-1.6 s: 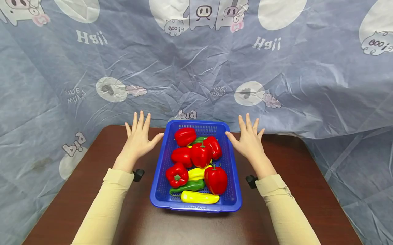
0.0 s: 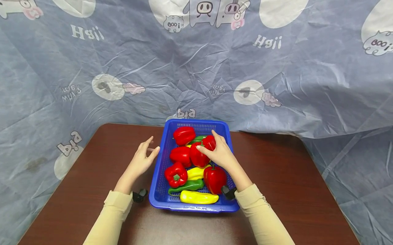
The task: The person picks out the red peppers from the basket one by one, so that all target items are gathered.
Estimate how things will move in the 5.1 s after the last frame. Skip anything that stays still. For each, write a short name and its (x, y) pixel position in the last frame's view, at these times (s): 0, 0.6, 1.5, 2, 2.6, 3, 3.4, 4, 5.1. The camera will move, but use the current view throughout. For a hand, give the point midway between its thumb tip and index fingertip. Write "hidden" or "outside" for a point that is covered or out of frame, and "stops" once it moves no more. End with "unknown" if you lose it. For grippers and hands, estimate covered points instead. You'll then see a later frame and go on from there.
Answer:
red bell pepper: (199, 155) (200, 155) (201, 155) (208, 144) (242, 133) (249, 143) (249, 150) stops
left hand: (160, 142) (165, 150) stops
right hand: (210, 138) (209, 148) (209, 150) (216, 140) (253, 129) (262, 138) (261, 146) (260, 149) (264, 144)

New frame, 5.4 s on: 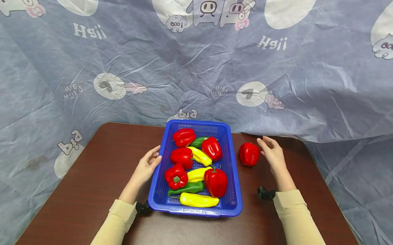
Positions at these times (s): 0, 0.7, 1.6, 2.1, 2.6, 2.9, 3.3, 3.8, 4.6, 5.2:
red bell pepper: (212, 149) (212, 149) (212, 149) (210, 148) (210, 146) (211, 144) (212, 138) (228, 132) (267, 142) (275, 154)
right hand: (266, 137) (236, 121) (216, 131) (213, 138) (215, 144) (215, 142) (218, 135) (237, 129) (278, 141) (287, 153)

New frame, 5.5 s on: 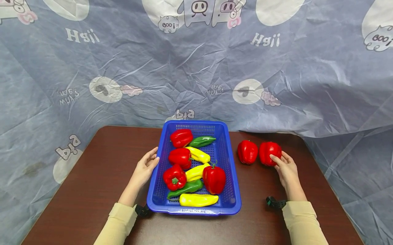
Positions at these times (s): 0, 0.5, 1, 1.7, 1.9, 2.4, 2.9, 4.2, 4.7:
right hand: (282, 153) (277, 153) (275, 152) (277, 150) (281, 147) (264, 142) (229, 158) (211, 176) (210, 175)

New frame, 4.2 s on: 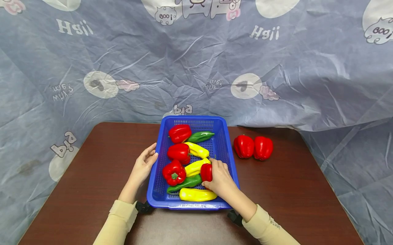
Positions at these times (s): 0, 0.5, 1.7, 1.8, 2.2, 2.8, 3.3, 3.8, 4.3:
red bell pepper: (209, 174) (208, 172) (254, 154) (255, 157) (252, 165) stops
right hand: (210, 172) (210, 171) (261, 151) (262, 152) (259, 159) (258, 164) (260, 164) (260, 164) (267, 156)

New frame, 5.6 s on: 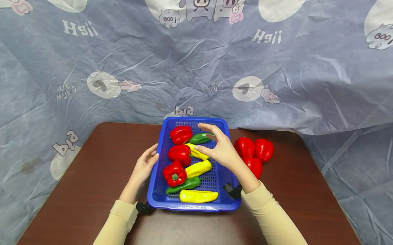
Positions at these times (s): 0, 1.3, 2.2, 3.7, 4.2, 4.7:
red bell pepper: (174, 174) (175, 175) (176, 166) (264, 151) (279, 162) (274, 174)
right hand: (201, 136) (180, 176) (180, 167) (277, 148) (291, 158) (286, 169)

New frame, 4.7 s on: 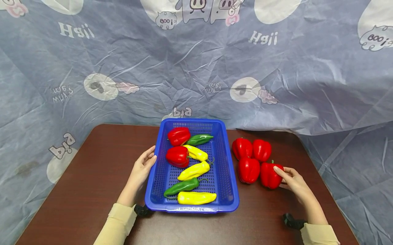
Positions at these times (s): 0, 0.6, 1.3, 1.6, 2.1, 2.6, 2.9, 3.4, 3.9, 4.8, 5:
right hand: (284, 169) (284, 170) (285, 167) (287, 160) (277, 143) (243, 126) (221, 125) (192, 136) (184, 149) (186, 154) (186, 151)

